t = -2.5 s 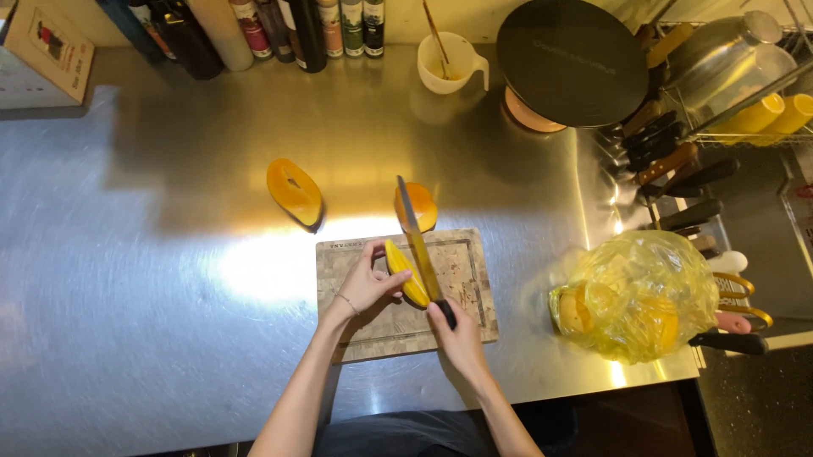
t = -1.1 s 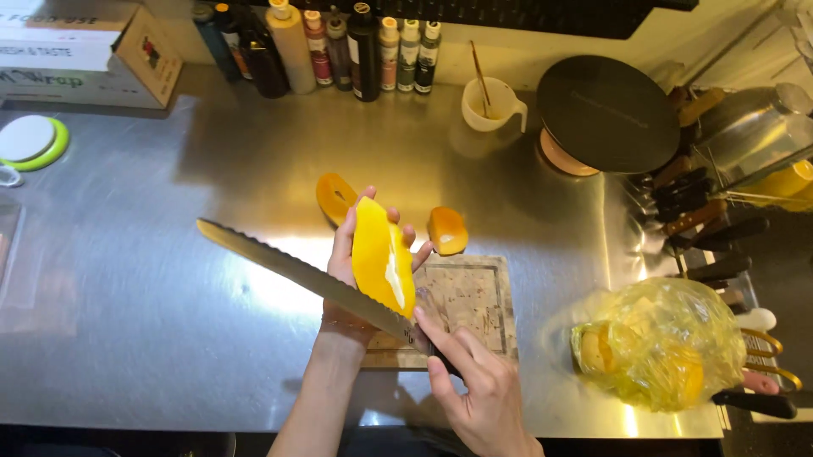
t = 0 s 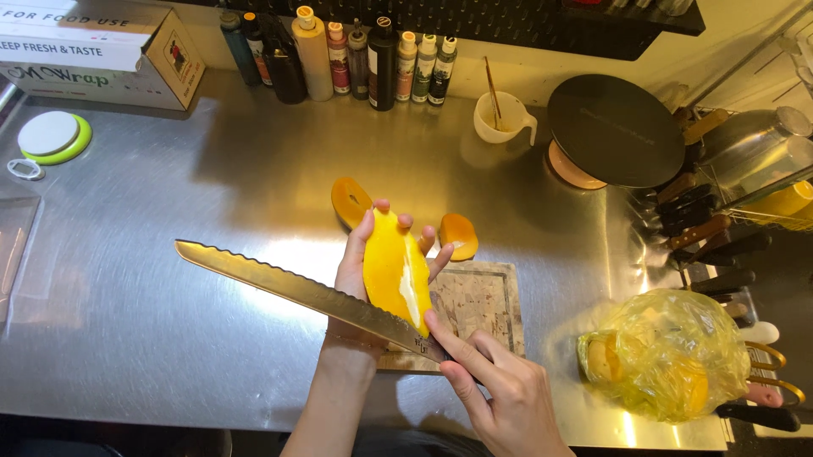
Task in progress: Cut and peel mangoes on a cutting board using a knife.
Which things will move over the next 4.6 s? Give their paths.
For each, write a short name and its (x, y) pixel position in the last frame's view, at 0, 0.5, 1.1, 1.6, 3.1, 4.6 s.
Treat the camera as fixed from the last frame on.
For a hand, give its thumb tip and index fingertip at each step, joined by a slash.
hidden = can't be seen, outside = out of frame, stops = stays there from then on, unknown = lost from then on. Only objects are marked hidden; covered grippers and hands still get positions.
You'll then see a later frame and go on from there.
serrated knife with black handle: (343, 308) (348, 300) (361, 292) (361, 292) (390, 276) (399, 271)
peeled mango flesh: (395, 269) (401, 270) (408, 282) (412, 288) (419, 294) (427, 311)
left hand: (369, 214)/(385, 209) (373, 215)/(389, 212) (379, 218)/(396, 214) (388, 224)/(404, 218) (383, 223)/(405, 216) (400, 246)/(446, 236)
right hand: (443, 365)/(435, 319) (444, 361)/(441, 312) (445, 354)/(449, 300) (447, 357)/(454, 300) (465, 334)/(463, 283) (477, 322)/(472, 264)

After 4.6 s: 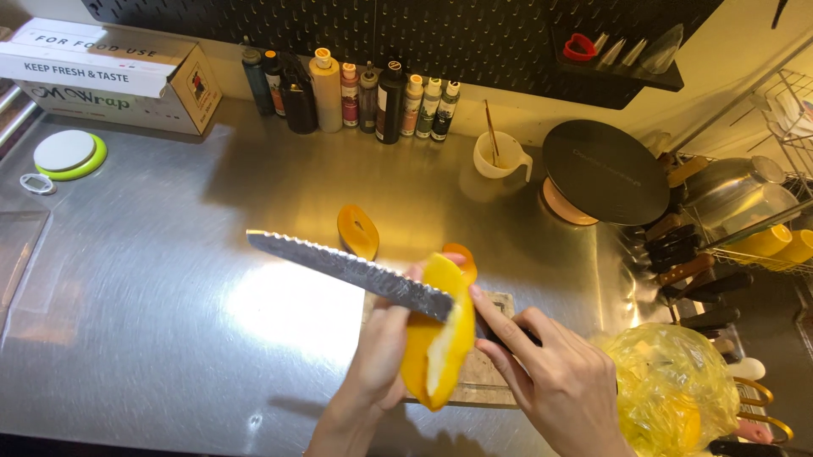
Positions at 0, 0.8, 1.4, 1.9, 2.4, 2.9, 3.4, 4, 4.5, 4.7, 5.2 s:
serrated knife with black handle: (409, 294) (453, 281) (505, 337) (511, 374) (490, 383) (487, 379) (488, 369) (495, 377) (495, 372) (492, 372) (503, 383)
peeled mango flesh: (436, 333) (450, 358) (414, 342) (392, 333) stops
mango sliver with white pit: (447, 349) (455, 347) (471, 330) (481, 342) (484, 356) (482, 353) (480, 340) (482, 341) (486, 363) (485, 362) (455, 338)
left hand: (411, 271)/(452, 264) (449, 305)/(471, 311) (424, 308)/(417, 294) (484, 364)/(466, 360) (476, 379)/(480, 367) (471, 377)/(482, 363) (480, 374)/(478, 359) (472, 373)/(482, 360) (478, 398)/(489, 387) (482, 402)/(488, 385) (477, 419)/(462, 370)
right hand: (481, 346)/(478, 289) (492, 324)/(488, 288) (515, 359)/(526, 344) (503, 424)/(498, 433) (493, 440)/(500, 451) (486, 436)/(497, 456) (488, 418)/(500, 436) (498, 433)/(511, 452) (497, 423)/(510, 440) (496, 421)/(509, 438) (506, 443)/outside

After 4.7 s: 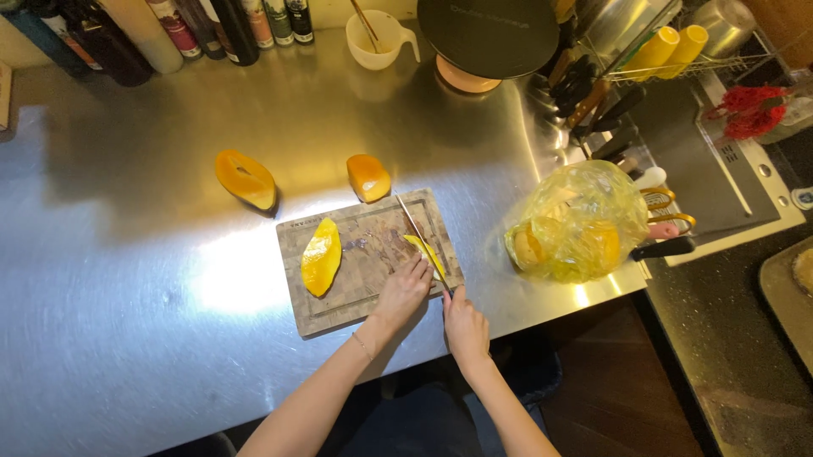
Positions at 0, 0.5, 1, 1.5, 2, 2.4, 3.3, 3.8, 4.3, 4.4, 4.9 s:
serrated knife with black handle: (428, 254) (438, 259) (509, 269) (633, 301) (770, 315) (642, 285) (386, 227) (396, 247) (388, 251) (383, 249) (391, 250)
peeled mango flesh: (320, 256) (320, 256) (320, 256) (320, 256) (320, 256) (320, 256) (363, 254) (353, 248) stops
mango sliver with white pit: (418, 248) (377, 237) (360, 221) (477, 297) (614, 386) hidden hidden hidden hidden hidden hidden
left hand: (426, 283)/(427, 266) (421, 299)/(395, 263) (376, 258)/(390, 243) (370, 263)/(382, 252) (600, 368)/(599, 360) (528, 306)/(510, 284) (373, 266)/(347, 249) (369, 266)/(338, 239) (363, 260)/(356, 233) stops
right hand: (444, 294)/(460, 302) (454, 307)/(469, 316) (520, 314)/(512, 326) (639, 355)/(621, 367) (759, 376)/(729, 383) (654, 343)/(634, 346) (412, 266)/(415, 266) (425, 275)/(439, 277) (420, 283)/(440, 285) (415, 280)/(435, 284) (422, 288)/(442, 291)

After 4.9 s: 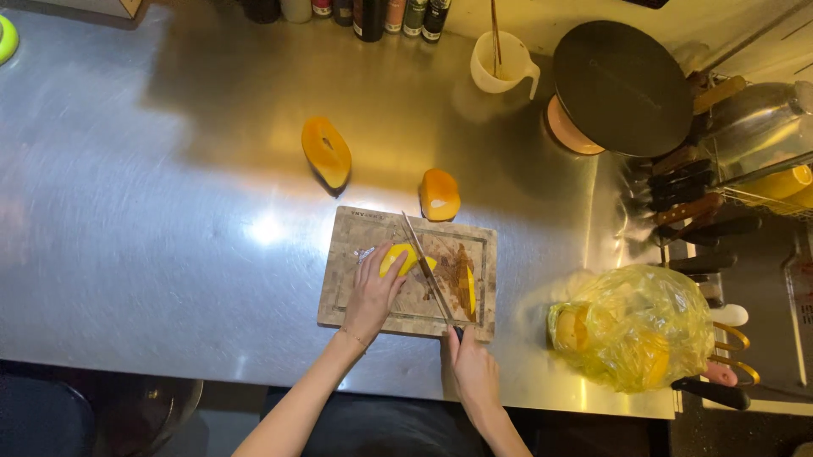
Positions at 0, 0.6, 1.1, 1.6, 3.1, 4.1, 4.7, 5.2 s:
serrated knife with black handle: (433, 279) (423, 285) (422, 280) (419, 285) (402, 285) (394, 284) (396, 290) (390, 287)
left hand: (404, 281)/(405, 252) (402, 282)/(401, 251) (399, 283)/(395, 255) (396, 282)/(395, 252) (386, 286)/(383, 261) (376, 291)/(376, 266) stops
right hand: (448, 332)/(465, 343) (440, 335)/(459, 347) (436, 330)/(454, 341) (435, 340)/(454, 347) (418, 328)/(437, 340) (412, 333)/(431, 343) (417, 340)/(436, 347) (411, 337)/(430, 346)

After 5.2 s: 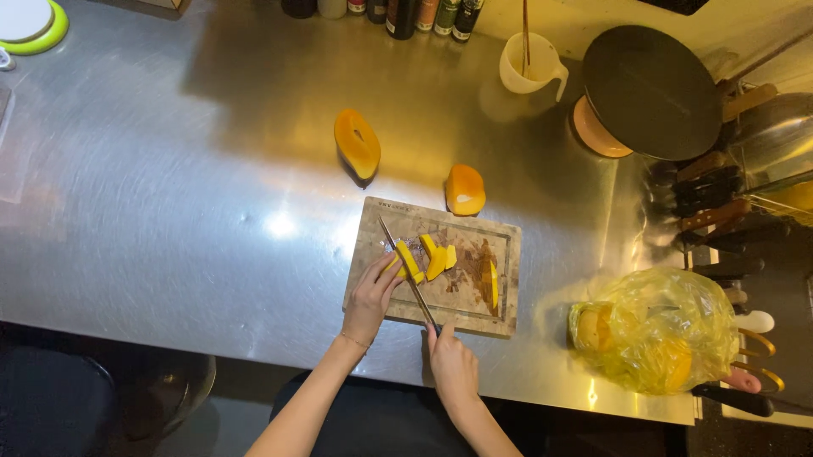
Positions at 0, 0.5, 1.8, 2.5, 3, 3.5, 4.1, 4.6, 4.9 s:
serrated knife with black handle: (410, 279) (412, 285) (405, 291) (490, 288) (485, 274) (511, 257) (446, 250) (282, 215) (257, 233)
peeled mango flesh: (420, 260) (422, 260) (425, 266) (475, 265) (478, 263) (471, 262) stops
mango half with yellow skin: (357, 143) (357, 143) (357, 143) (357, 143) (357, 143) (357, 143) (340, 133) (348, 196) (338, 201)
left hand: (399, 280)/(398, 259) (393, 285)/(392, 268) (389, 286)/(391, 272) (474, 258)/(466, 241) (507, 302)/(504, 276) (457, 192)/(443, 168) (361, 133)/(331, 120) (331, 157)/(377, 150) (324, 163)/(375, 184)
right hand: (430, 330)/(447, 340) (432, 336)/(451, 339) (426, 339)/(441, 351) (501, 333)/(511, 334) (512, 321)/(523, 319) (523, 311)/(521, 304) (445, 302)/(451, 292) (353, 272)/(369, 221) (342, 284)/(340, 229)

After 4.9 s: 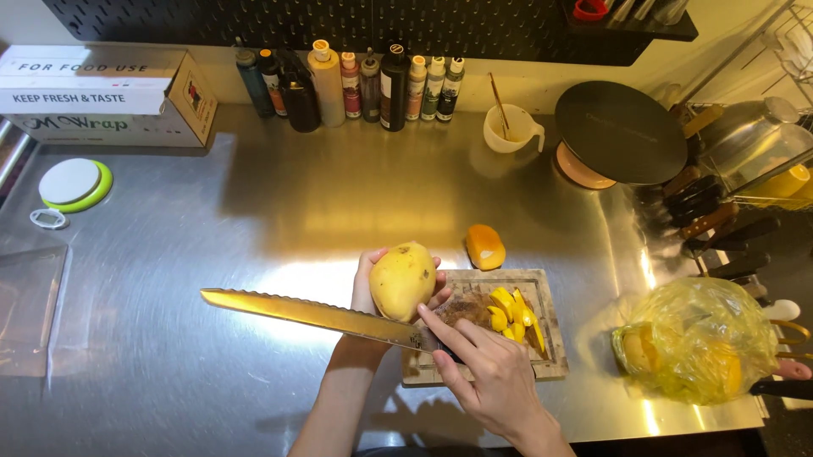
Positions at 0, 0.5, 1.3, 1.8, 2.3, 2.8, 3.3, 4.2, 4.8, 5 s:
serrated knife with black handle: (356, 324) (364, 327) (358, 319) (356, 305) (369, 292) (424, 307) (434, 299) (429, 279) (437, 280) (441, 278)
mango half with yellow skin: (403, 281) (396, 282) (402, 281) (400, 278) (400, 281) (400, 278) (406, 282) (422, 279) (415, 270) (421, 274)
left hand: (386, 251)/(432, 259) (373, 249)/(405, 247) (374, 254)/(399, 228) (371, 254)/(389, 221) (361, 254)/(379, 216) (356, 245)/(384, 212) (369, 248)/(394, 211) (373, 248)/(402, 219) (371, 244)/(399, 215) (381, 242)/(413, 222)
right hand: (436, 353)/(425, 305) (437, 361)/(432, 309) (435, 355)/(431, 302) (435, 346)/(440, 294) (449, 338)/(447, 286) (466, 340)/(463, 283) (471, 327)/(468, 273) (463, 308)/(466, 260) (471, 305)/(474, 261) (471, 299)/(473, 256)

